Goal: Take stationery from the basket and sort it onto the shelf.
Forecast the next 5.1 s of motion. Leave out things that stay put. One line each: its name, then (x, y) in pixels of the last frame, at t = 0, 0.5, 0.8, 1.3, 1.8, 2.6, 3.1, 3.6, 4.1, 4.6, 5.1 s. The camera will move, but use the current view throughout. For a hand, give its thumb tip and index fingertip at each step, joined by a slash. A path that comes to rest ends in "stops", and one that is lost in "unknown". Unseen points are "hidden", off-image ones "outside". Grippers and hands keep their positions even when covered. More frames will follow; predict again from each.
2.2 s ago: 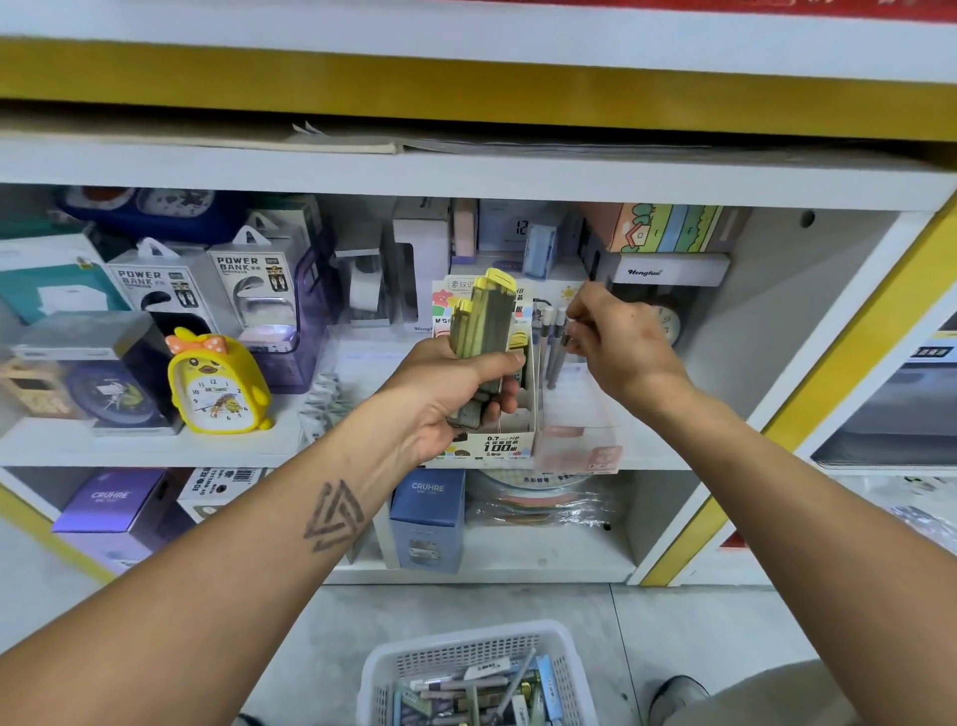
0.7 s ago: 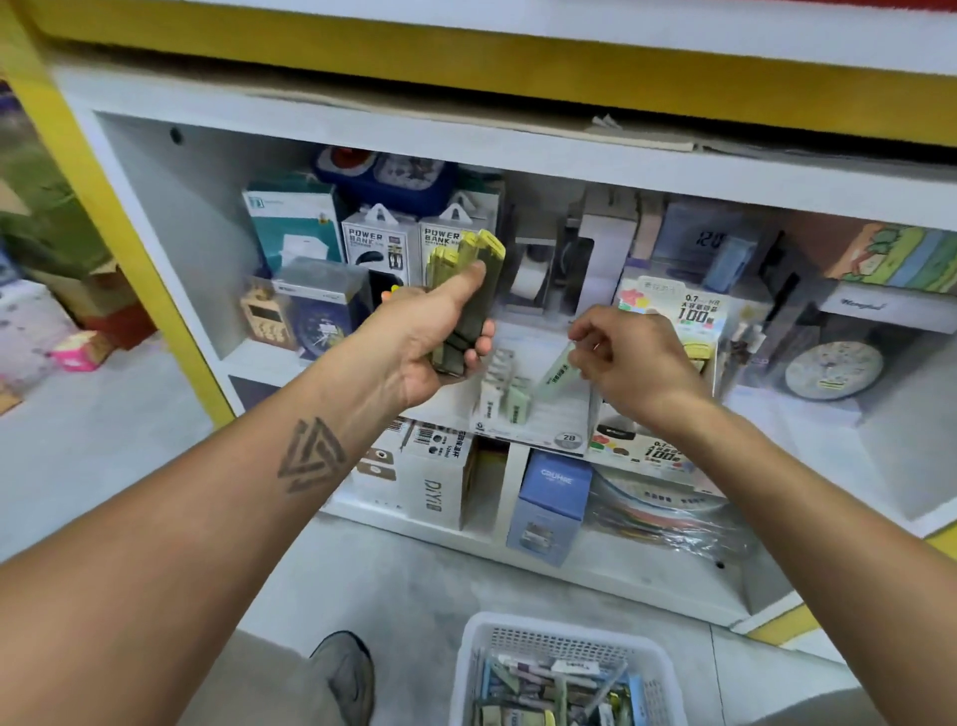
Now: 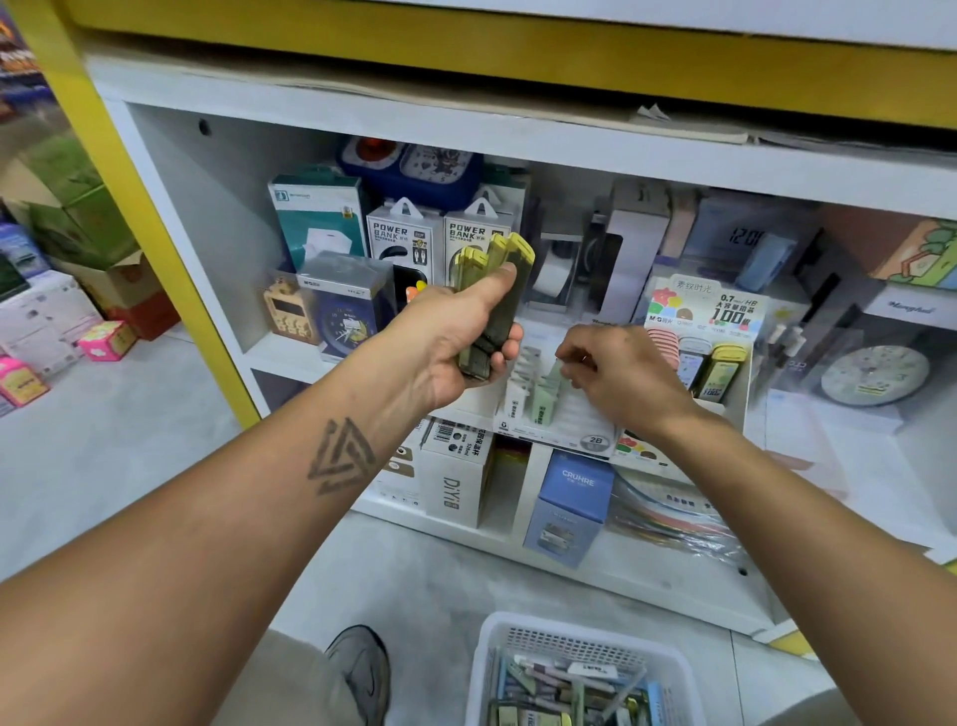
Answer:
bunch of yellow-capped lead cases: (490, 302) (544, 323) (625, 355) (665, 331) (658, 344) (673, 365) (633, 350) (654, 359) (664, 369) (683, 377) (681, 367)
yellow-capped lead case: hidden hidden (666, 342) (792, 364) (745, 366) (741, 372) (739, 375) hidden hidden hidden hidden
yellow-capped lead case: hidden hidden hidden hidden hidden (696, 368) (775, 363) (749, 366) (736, 386) hidden hidden
yellow-capped lead case: hidden hidden hidden hidden hidden hidden hidden hidden hidden (702, 377) (740, 384)
left hand: (518, 266)/(513, 302) (589, 299)/(575, 331) (676, 304)/(660, 359) (698, 291)/(689, 334) (693, 303)/(681, 344) (721, 327)/(707, 371) (667, 310)/(665, 352) (693, 323)/(686, 364) (702, 325)/(696, 369) (726, 347)/(730, 384) (701, 356)/(703, 356)
right hand: (571, 364)/(558, 360) (618, 300)/(602, 306) (678, 305)/(695, 323) (781, 340)/(789, 333) (762, 336)/(762, 339) (735, 321)/(731, 326) (792, 322)/(782, 306) (764, 344)/(768, 326) (756, 361)/(758, 346) (726, 317)/(722, 345) (759, 334)/(760, 324)

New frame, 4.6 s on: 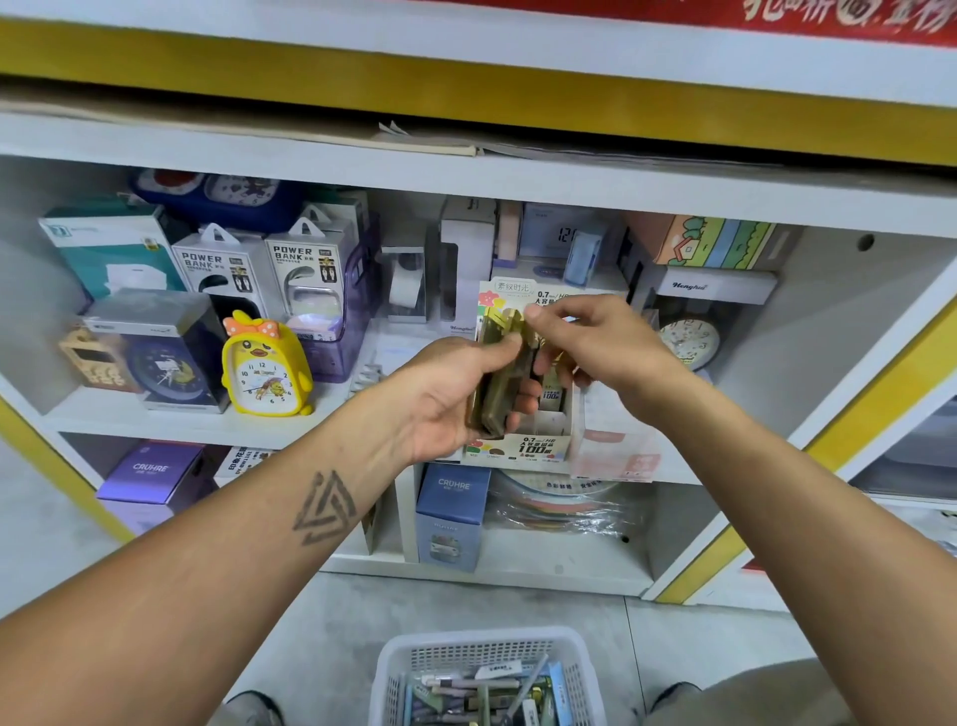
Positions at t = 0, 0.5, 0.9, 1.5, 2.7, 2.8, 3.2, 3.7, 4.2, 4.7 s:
yellow-capped lead case: (513, 371) (546, 373) (560, 366) (559, 375) hidden hidden hidden hidden hidden hidden
yellow-capped lead case: hidden (515, 370) (493, 376) (500, 382) (556, 382) (556, 382) hidden hidden hidden hidden
yellow-capped lead case: hidden (480, 354) (460, 354) (469, 357) (507, 364) (515, 376) (537, 386) (558, 381) stops
left hand: (524, 341)/(538, 374) (510, 352)/(516, 351) (490, 355)/(500, 352) (501, 361)/(511, 360) (505, 357)/(517, 355) (519, 376)/(518, 359) (547, 392)/(531, 369) (511, 467)/(531, 434) (512, 445)/(526, 428) (444, 717)/(436, 688)
right hand: (523, 313)/(528, 339) (552, 325)/(555, 316) (571, 338)/(560, 322) (568, 345)/(557, 333) (568, 328)/(560, 321) (561, 311)/(551, 318) (558, 343)/(557, 331) (572, 346)/(568, 337) (583, 349)/(556, 345) (532, 702)/(519, 691)

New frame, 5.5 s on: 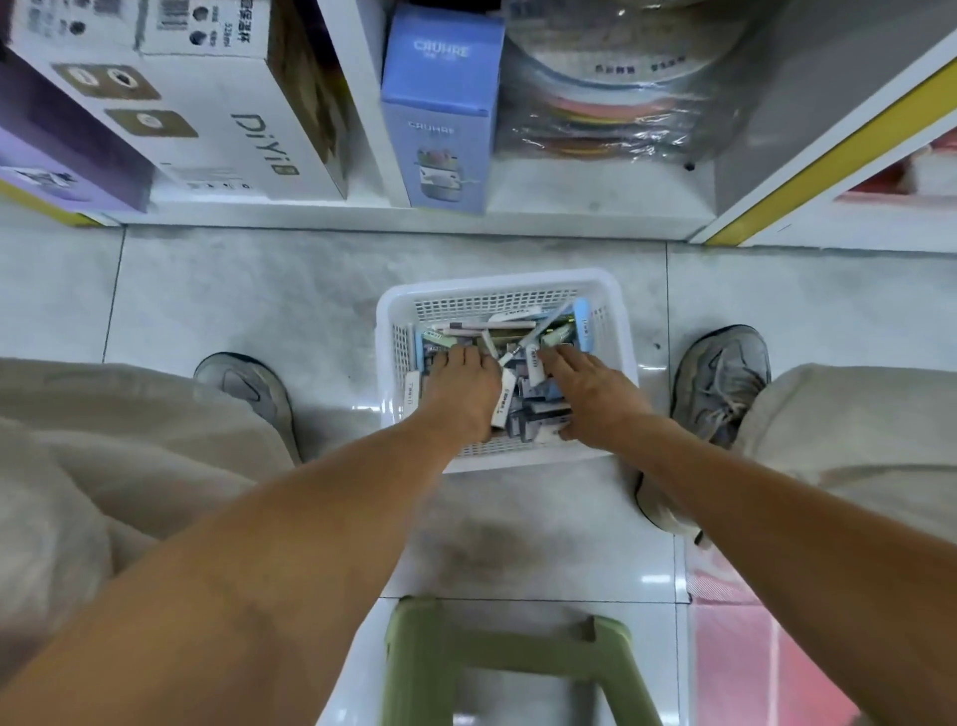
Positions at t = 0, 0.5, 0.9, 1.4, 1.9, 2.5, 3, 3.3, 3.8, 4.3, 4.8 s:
bunch of assorted lead cases and tubes: hidden hidden (508, 368) (530, 346) (517, 346) (506, 141) hidden hidden hidden hidden outside
white-capped lead case: hidden hidden hidden hidden (509, 385) (521, 250) hidden hidden hidden hidden outside
slim light blue lead tube: hidden hidden hidden (534, 352) (539, 312) (572, 2) hidden hidden hidden hidden hidden
white-capped lead case: hidden hidden (513, 361) (531, 330) (526, 298) outside hidden hidden hidden hidden hidden
left hand: (488, 428)/(477, 360) (463, 404)/(476, 366) (471, 391)/(471, 366) (513, 380)/(516, 335) (524, 368)/(530, 341) (529, 207)/(548, 180) unknown
right hand: (562, 436)/(545, 344) (550, 430)/(542, 340) (563, 402)/(546, 336) (577, 366)/(569, 335) (559, 346)/(557, 295) (565, 184)/(540, 138) unknown

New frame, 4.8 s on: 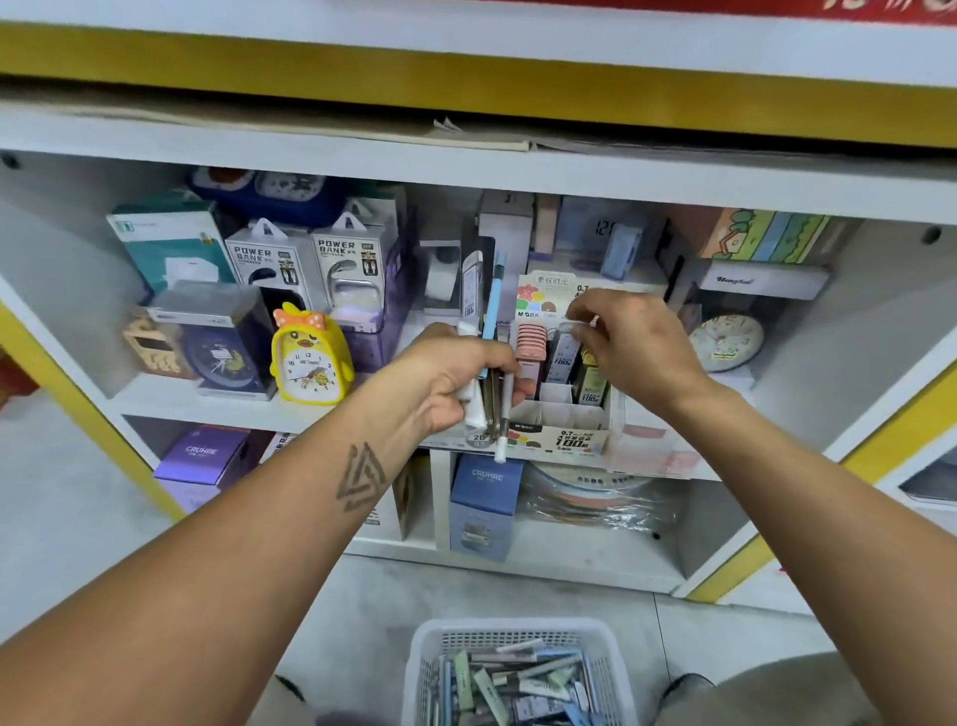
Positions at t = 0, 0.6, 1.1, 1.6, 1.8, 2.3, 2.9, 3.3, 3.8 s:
bunch of assorted lead cases and tubes: (484, 347) (516, 350) (521, 324) (576, 340) (584, 353) (581, 357) (580, 360) (586, 365) (590, 387)
slim grey lead tube: (504, 416) (534, 414) (572, 351) (753, 339) (698, 343) (662, 356) (652, 354) stops
slim light blue lead tube: (492, 307) (526, 304) (513, 266) (585, 294) (593, 303) (592, 316) (596, 319) (610, 326) (678, 328)
white-capped lead case: (471, 295) (503, 296) (490, 262) (565, 295) (573, 304) (575, 307) (579, 308) (591, 312) (614, 335)
left hand: (518, 375)/(507, 363) (551, 384)/(554, 367) (562, 336)/(546, 328) (616, 365)/(611, 360) (620, 375)/(617, 366) (616, 387)/(619, 373) (625, 381)/(624, 373) (633, 394)/(629, 381) (633, 417)/(634, 399)
right hand: (579, 323)/(573, 315) (546, 335)/(553, 327) (592, 401)/(590, 375) (760, 303)/(768, 285) (720, 306)/(723, 297) (665, 325)/(666, 317) (661, 325)/(659, 318) (659, 312)/(649, 316) (734, 265)/(733, 261)

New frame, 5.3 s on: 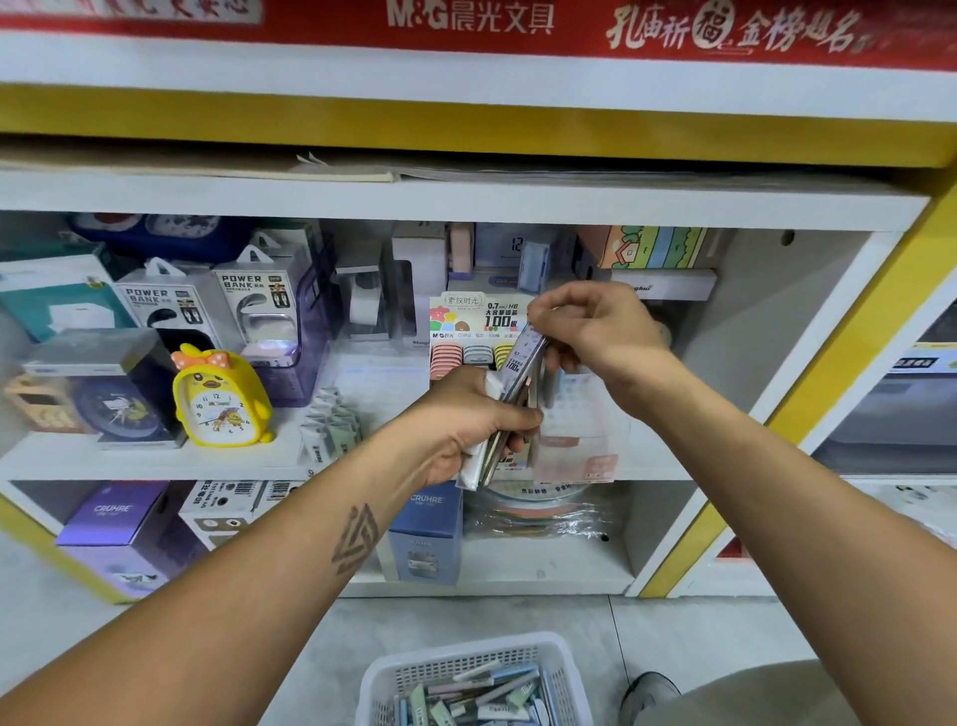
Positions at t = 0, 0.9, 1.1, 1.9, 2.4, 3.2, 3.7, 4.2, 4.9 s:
bunch of assorted lead cases and tubes: (496, 416) (488, 410) (461, 399) (396, 400) (415, 400) (373, 383) (371, 389) (391, 396) (396, 398)
white-capped lead case: (519, 364) (593, 351) (575, 349) (478, 386) hidden hidden (474, 385) stops
pink-capped lead case: hidden (497, 410) (468, 400) (404, 392) (428, 399) (469, 372) (435, 381) (439, 409) (431, 403)
yellow-capped lead case: hidden hidden hidden hidden hidden (384, 372) (385, 382) (406, 392) (519, 377)
small white lead case: hidden hidden hidden hidden hidden (361, 406) (357, 418) (371, 424) (397, 432)
small white lead case: hidden hidden hidden hidden hidden hidden (342, 363) (364, 375) (387, 368)
left hand: (537, 425)/(536, 415) (517, 381)/(521, 383) (490, 353)/(490, 362) (423, 360)/(427, 370) (449, 370)/(465, 375) (393, 364)/(389, 354) (397, 377)/(384, 356) (419, 385)/(410, 367) (436, 361)/(433, 366)
right hand: (531, 313)/(531, 319) (606, 320)/(598, 320) (587, 294)/(576, 292) (481, 355)/(476, 341) (441, 337)/(443, 346) (473, 334)/(471, 324) (436, 351)/(437, 345) (451, 365)/(448, 374) (521, 350)/(519, 336)

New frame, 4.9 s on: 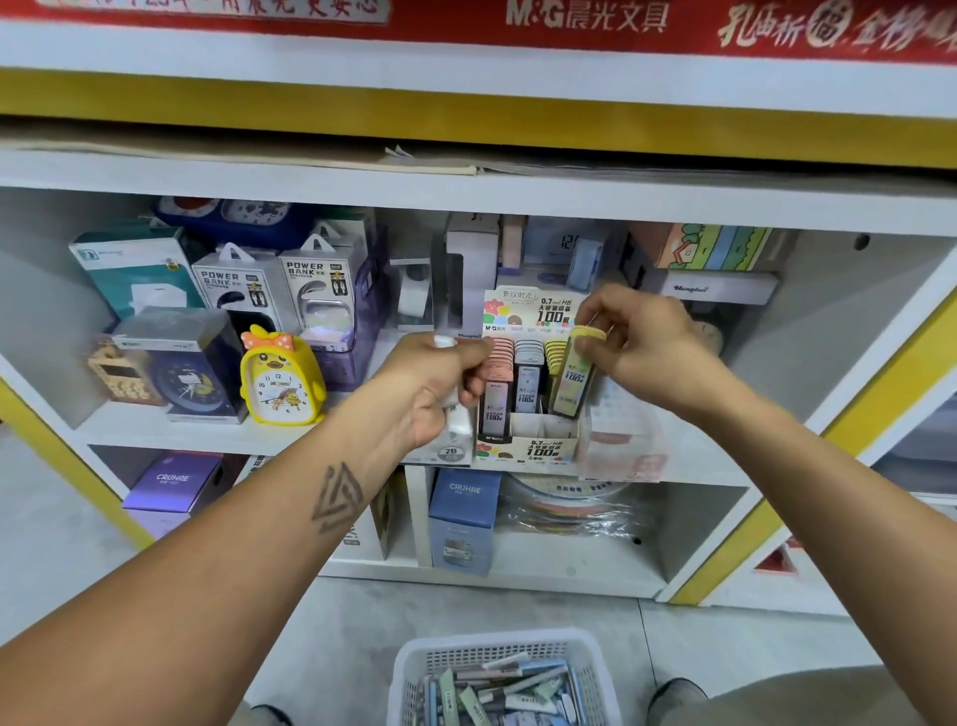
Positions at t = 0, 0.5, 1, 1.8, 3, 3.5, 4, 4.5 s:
bunch of assorted lead cases and tubes: (453, 386) (502, 396) hidden hidden hidden hidden hidden hidden
yellow-capped lead case: (576, 371) (565, 405) (548, 407) stops
small white lead case: (458, 418) (521, 409) (501, 368) (417, 355) (371, 378) (362, 428) stops
small white lead case: (446, 356) (480, 375) (455, 350) (353, 342) hidden hidden (395, 363) (413, 350)
left hand: (493, 353)/(490, 357) (517, 394)/(528, 352) (497, 347)/(501, 313) (383, 344)/(369, 346) (316, 424)/(375, 373) (329, 397)/(358, 371) (377, 370)/(397, 373) (383, 388)/(390, 364)
right hand: (578, 345)/(577, 331) (564, 381)/(558, 376) (510, 385)/(517, 371) (455, 350)/(446, 332) (393, 354)/(389, 348) (397, 350)/(374, 345) (414, 337)/(410, 331) (438, 344)/(428, 324)

